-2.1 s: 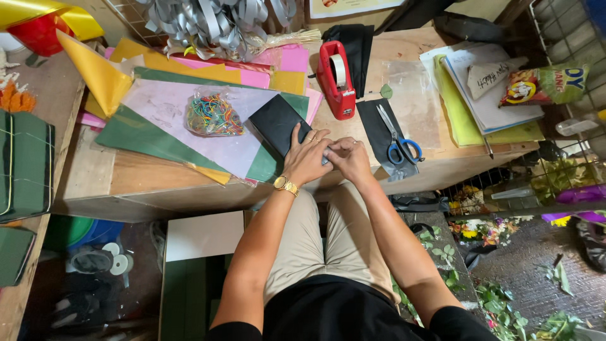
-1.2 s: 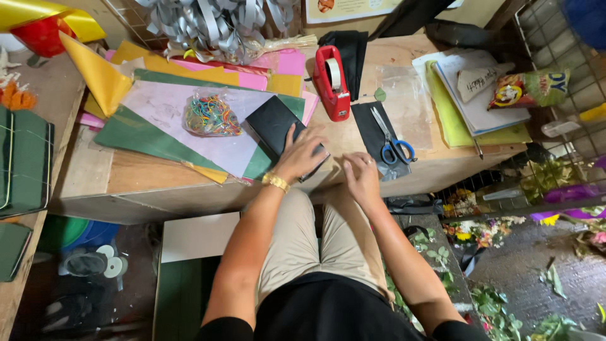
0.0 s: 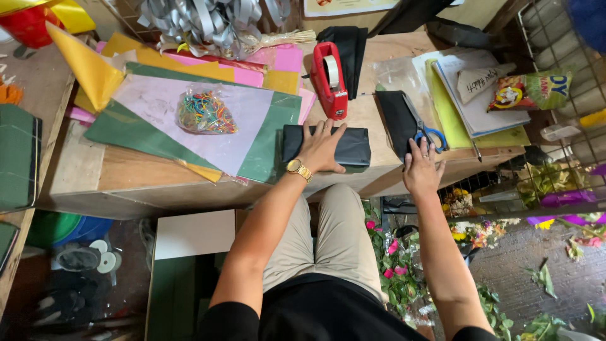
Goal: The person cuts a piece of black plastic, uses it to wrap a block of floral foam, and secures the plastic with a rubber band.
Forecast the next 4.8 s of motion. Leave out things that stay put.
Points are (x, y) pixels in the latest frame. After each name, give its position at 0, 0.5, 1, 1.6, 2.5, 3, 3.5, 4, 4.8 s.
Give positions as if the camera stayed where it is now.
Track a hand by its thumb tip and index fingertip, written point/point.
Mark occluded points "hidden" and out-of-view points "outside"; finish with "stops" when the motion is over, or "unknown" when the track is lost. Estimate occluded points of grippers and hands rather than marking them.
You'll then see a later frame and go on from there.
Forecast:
yellow rubber band: hidden hidden hidden hidden (312, 175) (316, 182) (311, 205) (316, 194) (311, 188)
left hand: (343, 174)/(344, 124) (199, 100)/(194, 100) (191, 98)/(190, 95) (184, 95)/(181, 96) (306, 175)/(308, 173) (294, 181)/(300, 168) (304, 197)/(306, 189) (292, 193)/(295, 198) (279, 183)/(280, 186)
right hand: (408, 155)/(410, 140) (362, 208)/(359, 201) (336, 213)/(329, 207) (331, 219)/(325, 212) (319, 178)/(318, 178) (335, 178)/(334, 180) (320, 187)/(319, 192) (343, 177)/(345, 184) (344, 177)/(346, 182)

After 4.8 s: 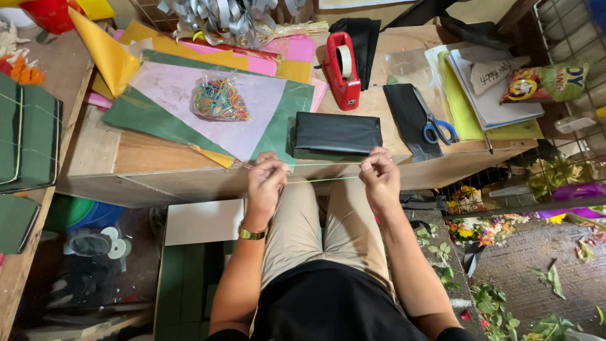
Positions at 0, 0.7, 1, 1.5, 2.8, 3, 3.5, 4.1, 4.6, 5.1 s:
yellow rubber band: (324, 174) (321, 173) (313, 171) (323, 178) (318, 128) (320, 128) (319, 129) (319, 123) (323, 123) (327, 125)
left hand: (293, 167)/(293, 170) (286, 160)/(286, 161) (281, 157)/(280, 158) (309, 175)/(313, 181) (293, 126)/(292, 125) (297, 123)/(297, 122) (296, 121)/(299, 123) (294, 107)/(298, 110) (302, 110)/(300, 110) (306, 107)/(305, 110)
right hand: (357, 164)/(358, 169) (355, 163)/(356, 168) (350, 168)/(353, 172) (334, 173)/(334, 177) (341, 132)/(346, 134) stops

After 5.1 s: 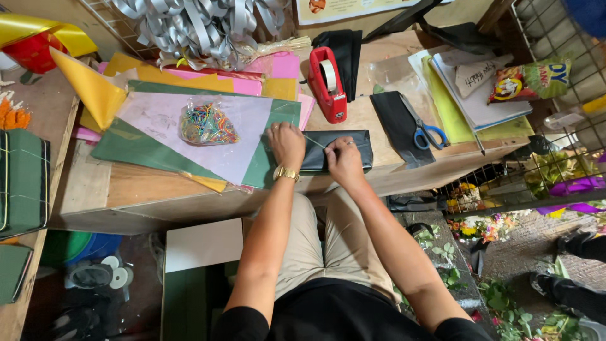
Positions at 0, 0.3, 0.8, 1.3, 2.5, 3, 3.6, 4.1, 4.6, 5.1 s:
yellow rubber band: (314, 142) (323, 142) (317, 147) (328, 163) (289, 150) (280, 161) (284, 165) (127, 179) (158, 182) hidden
left hand: (292, 126)/(292, 129) (293, 124)/(291, 127) (294, 122)/(293, 127) (303, 120)/(293, 127) (274, 117)/(290, 122) (271, 163)/(274, 163) (265, 163)/(267, 164) (140, 173)/(140, 173) (168, 180)/(165, 178) (67, 124)/(33, 125)
right hand: (328, 149)/(330, 150) (345, 150)/(347, 150) (331, 157)/(332, 155) (350, 134)/(353, 134) (290, 147)/(291, 146) (290, 153)/(290, 154) (298, 156)/(299, 155) (324, 146)/(326, 135) (324, 145)/(324, 137) (323, 146)/(321, 140)

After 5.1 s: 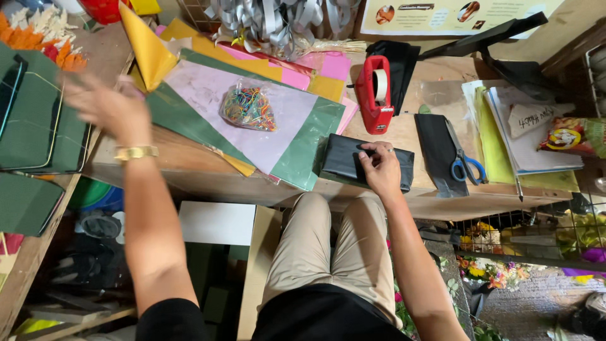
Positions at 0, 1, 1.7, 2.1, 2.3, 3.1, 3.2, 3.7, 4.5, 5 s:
teal rubber band: hidden hidden (246, 99) (335, 164) (340, 195) (352, 226) (363, 225) (358, 217) (329, 219) (266, 228)
left hand: (124, 80)/(94, 75) (242, 103)/(238, 102) (263, 101)/(265, 97) (328, 168)/(330, 162) (327, 197)/(327, 195) (334, 220)/(324, 226) (341, 225)/(330, 231) (338, 207)/(334, 214) (335, 222)/(328, 235) (267, 214)/(267, 224)
right hand: (362, 154)/(361, 148) (363, 154)/(364, 147) (351, 162)/(353, 149) (338, 176)/(339, 174) (358, 193)/(359, 198) (364, 224)/(365, 224) (369, 215)/(370, 217) (379, 209)/(377, 214) (394, 179)/(399, 167) (504, 58)/(504, 28)

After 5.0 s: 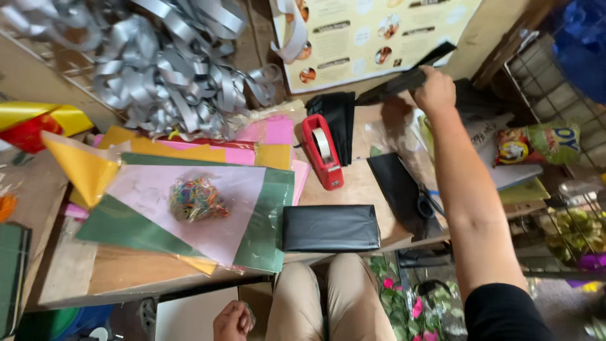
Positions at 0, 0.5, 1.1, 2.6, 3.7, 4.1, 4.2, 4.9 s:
teal rubber band: (245, 320) (280, 302) outside outside (326, 332) (332, 316) (322, 304) (310, 211)
bunch of black plastic strips: (405, 80) (408, 140) stops
left hand: (244, 304)/(246, 315) (285, 299)/(292, 305) outside outside (297, 321)/(297, 334) (291, 316)/(295, 323) (283, 286)/(286, 294) (292, 209)/(289, 212)
right hand: (429, 93)/(420, 65) (399, 226)/(407, 214) outside outside (341, 330)/(340, 327) (358, 304)/(359, 309) (344, 308)/(344, 305) (330, 214)/(333, 215)

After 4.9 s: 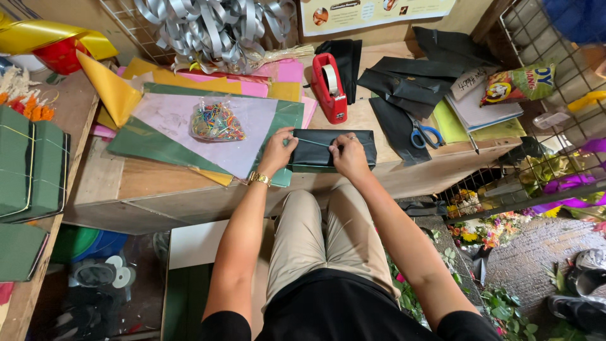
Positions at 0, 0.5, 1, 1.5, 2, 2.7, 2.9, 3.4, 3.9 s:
teal rubber band: (313, 143) (317, 139) (319, 139) (318, 138) (323, 142) (337, 142) (340, 142) (343, 142) (347, 145)
left hand: (297, 139)/(294, 143) (297, 129)/(297, 132) (301, 126)/(299, 129) (298, 127)/(295, 127) (304, 122)/(300, 127) (310, 121)/(301, 131) (310, 121)/(301, 131) (311, 120)/(302, 131) (329, 129)/(319, 133)
right hand: (331, 147)/(334, 149) (332, 148)/(334, 149) (332, 149)/(335, 148) (332, 147)/(334, 147) (337, 149)/(339, 149) (365, 149)/(369, 149) (370, 149)/(373, 149) stops

